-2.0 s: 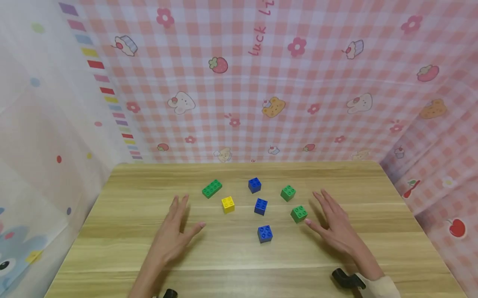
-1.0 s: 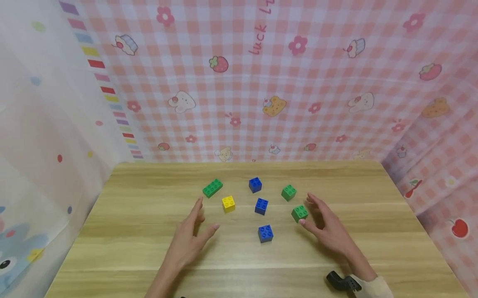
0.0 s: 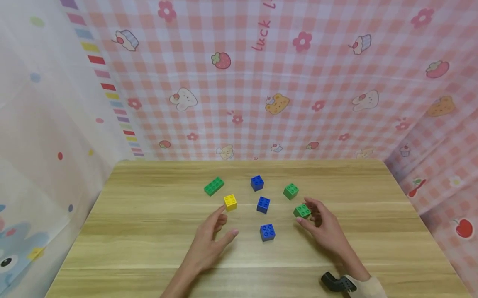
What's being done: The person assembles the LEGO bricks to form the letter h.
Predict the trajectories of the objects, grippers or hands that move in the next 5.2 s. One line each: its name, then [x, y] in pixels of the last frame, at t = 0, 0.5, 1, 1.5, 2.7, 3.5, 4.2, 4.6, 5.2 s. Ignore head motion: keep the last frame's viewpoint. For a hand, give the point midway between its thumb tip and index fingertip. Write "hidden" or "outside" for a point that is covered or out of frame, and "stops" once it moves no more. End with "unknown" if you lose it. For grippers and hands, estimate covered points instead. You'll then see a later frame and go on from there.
green square LEGO brick: [302, 212] [302, 212] [302, 212] [302, 212] [301, 213] [300, 213] [298, 214] [294, 214] [290, 214]
left hand: [231, 213] [242, 218] [254, 221] [260, 224] [267, 227] [266, 228] [264, 230] stops
right hand: [297, 205] [297, 207] [297, 208] [296, 208] [296, 210] [295, 210] [293, 210] [290, 210] [286, 210]

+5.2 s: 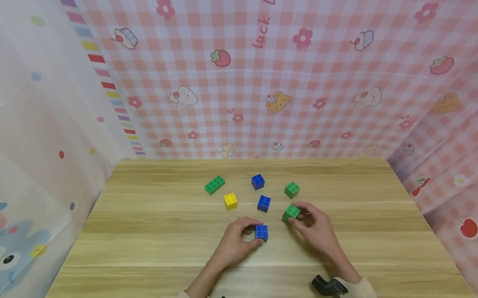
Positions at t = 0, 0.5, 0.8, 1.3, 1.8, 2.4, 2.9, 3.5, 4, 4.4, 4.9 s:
green square LEGO brick: [291, 213] [289, 212] [286, 212] [282, 212] [279, 212] [270, 214] [263, 216] [258, 219] [255, 221] [253, 223] [252, 224]
blue square LEGO brick: [261, 233] [260, 233] [258, 232] [255, 232] [252, 232] [249, 231] stops
left hand: [261, 228] [260, 229] [258, 229] [256, 229] [253, 228] [250, 227] stops
right hand: [287, 209] [285, 208] [282, 208] [279, 208] [275, 208] [267, 210] [260, 213] [255, 215] [252, 218] [251, 219] [250, 221]

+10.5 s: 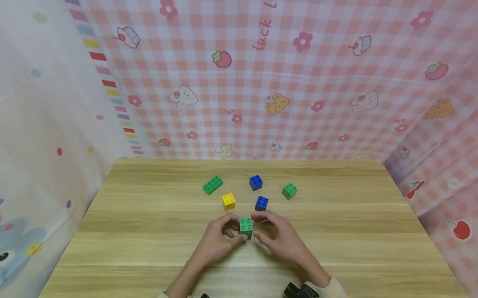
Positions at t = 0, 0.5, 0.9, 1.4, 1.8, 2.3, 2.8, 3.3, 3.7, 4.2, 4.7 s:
green square LEGO brick: [246, 226] [242, 226] [238, 224] [227, 219] [222, 217] [216, 213] [213, 211] [209, 209] [205, 208] [200, 205] [197, 203]
blue square LEGO brick: [249, 237] [245, 237] [241, 233] [231, 230] [225, 228] [220, 224] [217, 221] [213, 219] [209, 219] [204, 216] [201, 214]
left hand: [244, 226] [241, 225] [237, 224] [227, 221] [221, 219] [216, 216] [213, 213] [209, 211] [206, 210] [201, 207] [198, 204]
right hand: [250, 221] [257, 215] [264, 211] [269, 206] [273, 201] [272, 201] [269, 200] [263, 201] stops

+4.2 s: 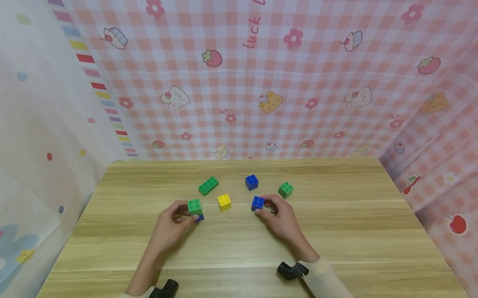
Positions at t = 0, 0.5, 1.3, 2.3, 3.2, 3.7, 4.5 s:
blue square LEGO brick: [258, 204] [258, 204] [259, 205] [258, 209] [259, 212] stops
left hand: [197, 208] [193, 205] [190, 198] [199, 189] [228, 194] [230, 194] [228, 199]
right hand: [256, 202] [257, 203] [257, 203] [257, 208] [257, 210] stops

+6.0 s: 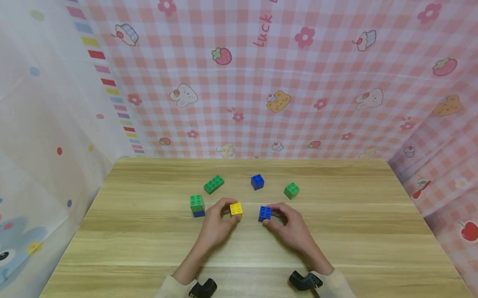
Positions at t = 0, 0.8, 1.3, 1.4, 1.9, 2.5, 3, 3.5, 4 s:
yellow square LEGO brick: [236, 209] [240, 212] [241, 213] [242, 213] [245, 214] [247, 215] [249, 216] stops
left hand: [238, 206] [242, 210] [244, 211] [244, 212] [247, 212] [248, 213] [251, 214] stops

